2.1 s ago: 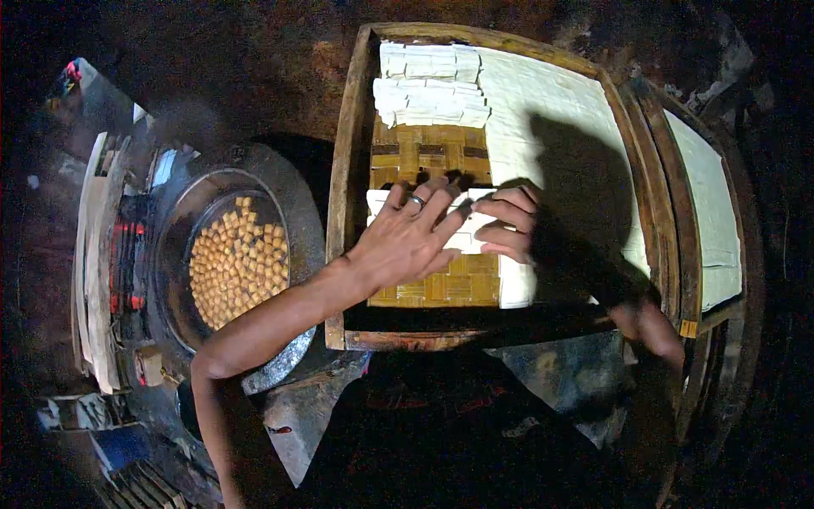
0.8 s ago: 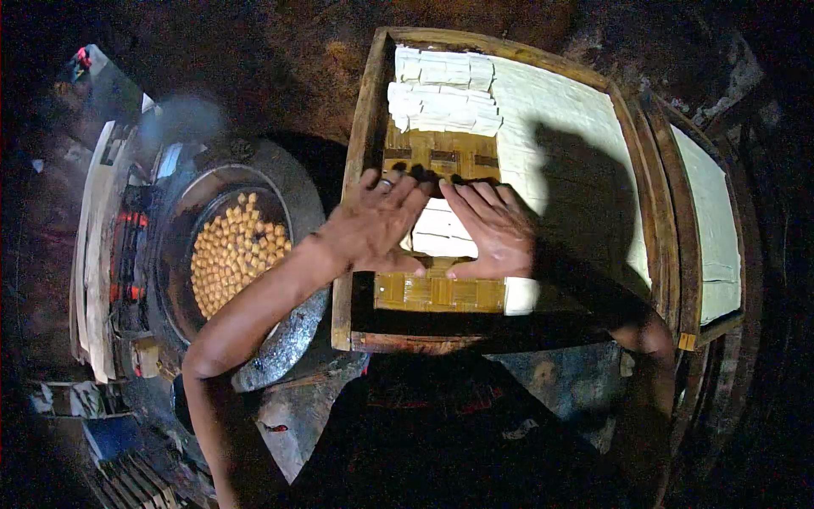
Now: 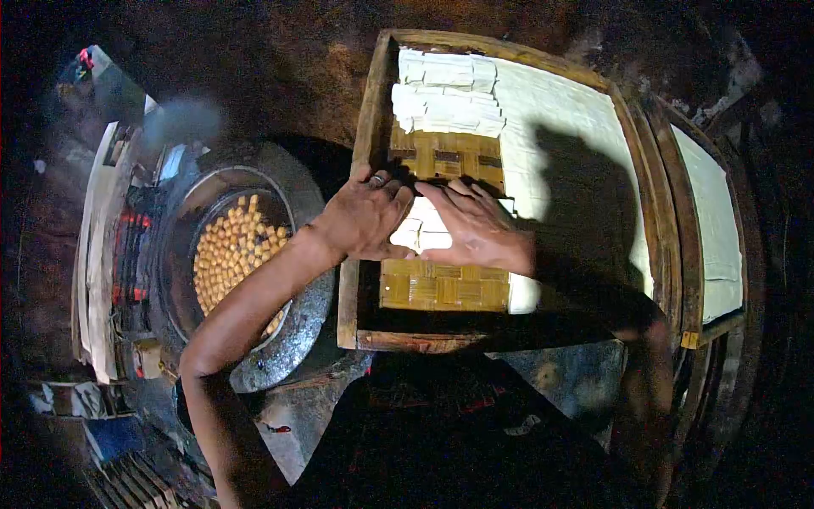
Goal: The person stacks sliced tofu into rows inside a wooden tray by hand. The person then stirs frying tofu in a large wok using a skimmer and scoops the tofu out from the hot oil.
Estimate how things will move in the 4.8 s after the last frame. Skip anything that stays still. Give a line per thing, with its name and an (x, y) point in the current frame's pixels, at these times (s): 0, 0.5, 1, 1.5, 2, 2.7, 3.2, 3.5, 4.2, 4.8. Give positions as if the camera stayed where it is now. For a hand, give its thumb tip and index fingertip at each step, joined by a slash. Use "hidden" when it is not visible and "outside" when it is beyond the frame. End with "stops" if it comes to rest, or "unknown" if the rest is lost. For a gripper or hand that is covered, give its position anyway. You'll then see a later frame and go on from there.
stack of white tofu slices: (425, 227) (450, 229) (451, 230) (451, 162) (453, 158) (438, 160) (438, 160) (438, 160) hidden hidden
wire skimmer with wooden handle: hidden hidden hidden hidden hidden hidden (233, 419) (233, 419) (223, 420) (251, 244)
left hand: (404, 251)/(398, 196) (434, 259)/(430, 182) (434, 248)/(438, 186) (434, 175)/(431, 124) (432, 184)/(436, 105) (355, 426)/(355, 425) (342, 460)/(346, 457) (335, 488)/(343, 492) outside (305, 497)/(311, 495)
right hand: (429, 254)/(427, 187) (477, 270)/(482, 183) (462, 255)/(467, 185) (466, 181)/(458, 128) (491, 187)/(485, 113) (603, 325)/(613, 288) (496, 386)/(503, 361) (351, 408)/(347, 393) (241, 438)/(247, 439) (276, 288)/(279, 283)

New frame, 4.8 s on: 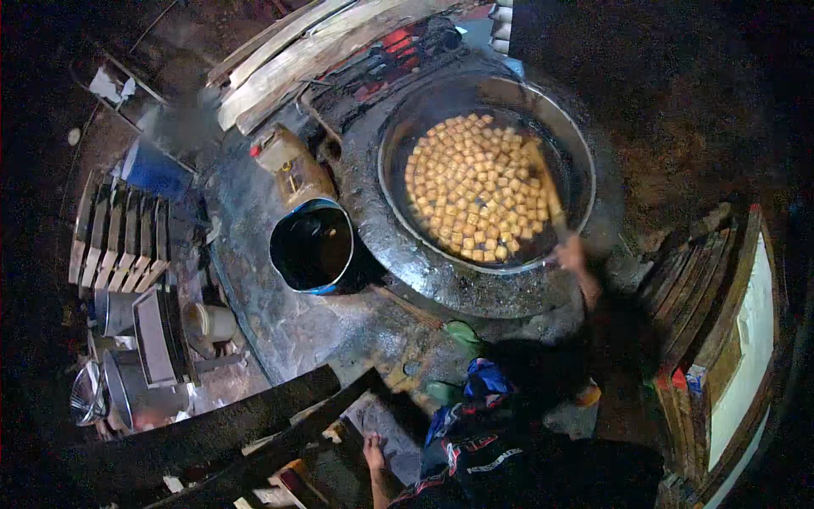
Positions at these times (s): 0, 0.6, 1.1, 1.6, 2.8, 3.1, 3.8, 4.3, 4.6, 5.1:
wire skimmer with wooden handle: (547, 185) (522, 202) (579, 190) (521, 217) (509, 177) (543, 167) (552, 198) (582, 165) (537, 208) (571, 183)
left hand: (376, 435)/(377, 434) (393, 453)/(392, 449) (389, 448)/(393, 447) (409, 463)/(416, 463) (386, 457)/(394, 457) (381, 440)/(382, 438) (391, 446)/(394, 444) (389, 448)/(390, 445) (401, 452)/(407, 450) (384, 431)/(387, 427)
right hand: (556, 248)/(558, 245) (564, 268)/(563, 264) (590, 244)/(591, 242) (561, 285)/(562, 279) (540, 224)/(545, 218) (577, 219)/(580, 214) (594, 240)/(588, 232) (588, 208)/(597, 197) (572, 249)/(572, 243) (607, 238)/(606, 234)

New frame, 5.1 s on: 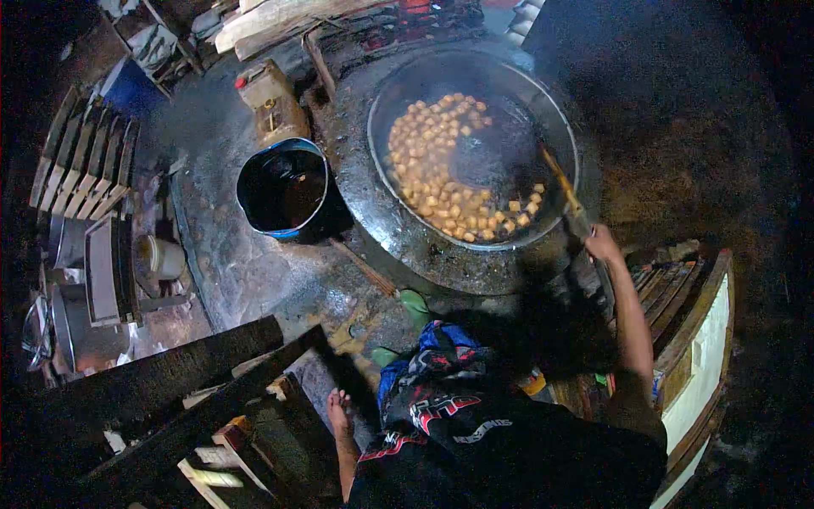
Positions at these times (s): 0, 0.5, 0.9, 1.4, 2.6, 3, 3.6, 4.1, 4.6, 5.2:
wire skimmer with wooden handle: (560, 178) (547, 199) (504, 206) (490, 165) (473, 209) (484, 175) (507, 159) (480, 192) (480, 194) (502, 201)
left hand: (334, 392)/(336, 388) (348, 416)/(353, 414) (344, 416)/(346, 413) (356, 433)/(360, 431) (344, 417)/(348, 416) (338, 415)/(338, 413) (342, 416)/(346, 413) (351, 414)/(353, 411) (330, 401)/(331, 397) (328, 406)/(332, 404)
right hand: (586, 236)/(585, 232) (559, 228)/(562, 232) (515, 233)/(513, 240) (496, 209)/(494, 210) (482, 245)/(482, 250) (479, 206)/(479, 212) (522, 208)/(528, 199) (499, 257)/(496, 261) (480, 238)/(475, 242) (487, 231)/(486, 237)

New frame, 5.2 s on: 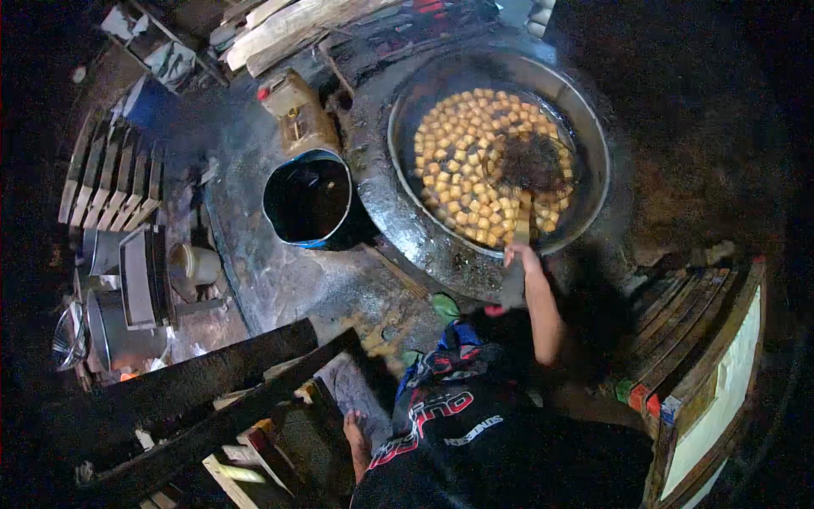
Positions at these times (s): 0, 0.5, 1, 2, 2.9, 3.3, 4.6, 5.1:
wire skimmer with wooden handle: (524, 210) (481, 214) (505, 191) (515, 196) (502, 190) (498, 210) (514, 226) (511, 231)
left hand: (350, 412)/(354, 409) (352, 404)/(355, 402) (362, 411)/(360, 407) (356, 409)/(359, 406) (355, 404)/(357, 402) (365, 406)/(368, 405) (357, 379)/(351, 377) unknown
right hand: (509, 243)/(508, 249) (477, 244)/(476, 248) (500, 222)/(497, 226) (512, 225)/(503, 232) (496, 212)/(490, 223) (499, 255)/(492, 268) (530, 280)/(520, 287) (528, 278)/(518, 288)

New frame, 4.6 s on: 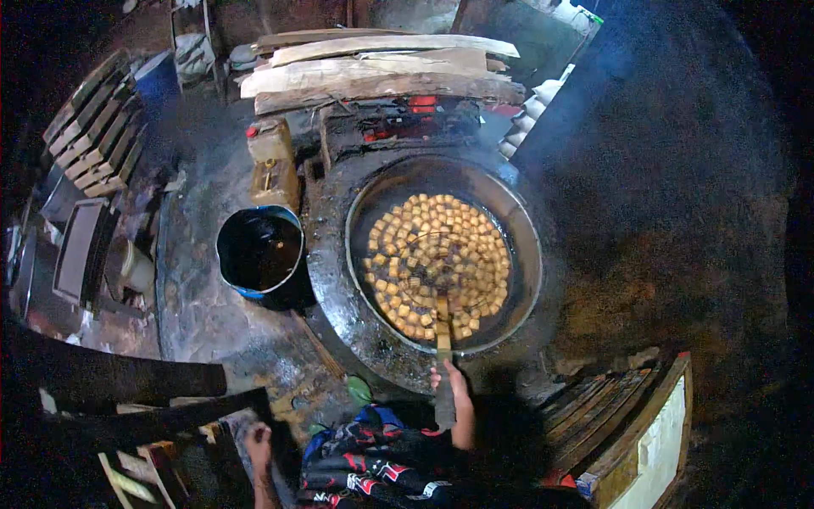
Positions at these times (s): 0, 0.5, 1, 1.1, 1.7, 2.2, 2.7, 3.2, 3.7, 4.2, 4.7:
wire skimmer with wooden handle: (443, 321) (439, 325) (443, 314) (441, 309) (446, 279) (438, 285) (421, 313) (464, 313) (433, 336) (430, 296) (439, 278)
right hand: (449, 369)/(439, 375) (448, 368)/(437, 375) (449, 358)/(439, 364) (447, 358)/(438, 361) (450, 308)/(441, 316) (422, 335)/(426, 336) (412, 354)/(409, 358) (458, 337)/(450, 340) (426, 388)/(419, 394) (421, 333)/(416, 338) (438, 291)/(432, 294)

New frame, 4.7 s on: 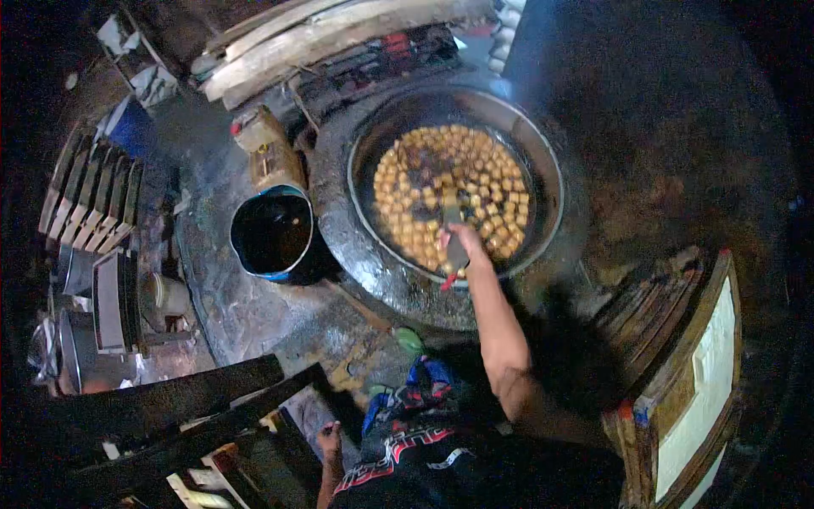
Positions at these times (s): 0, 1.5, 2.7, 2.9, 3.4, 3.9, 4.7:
wire skimmer with wooden handle: (450, 206) (486, 242) (435, 241) (440, 219) (461, 201) (441, 258) (465, 242)
left hand: (337, 423)/(330, 425) (340, 413)/(336, 414) (334, 411)/(331, 410) (325, 414)/(322, 412) (335, 420)/(332, 420) (335, 403)/(332, 402) (338, 409)/(336, 410)
right hand: (452, 220)/(447, 225) (487, 272)/(475, 275) (432, 286)/(432, 291) (435, 258)/(431, 265) (457, 219)/(453, 225) (447, 313)/(446, 315) (475, 271)/(460, 273)

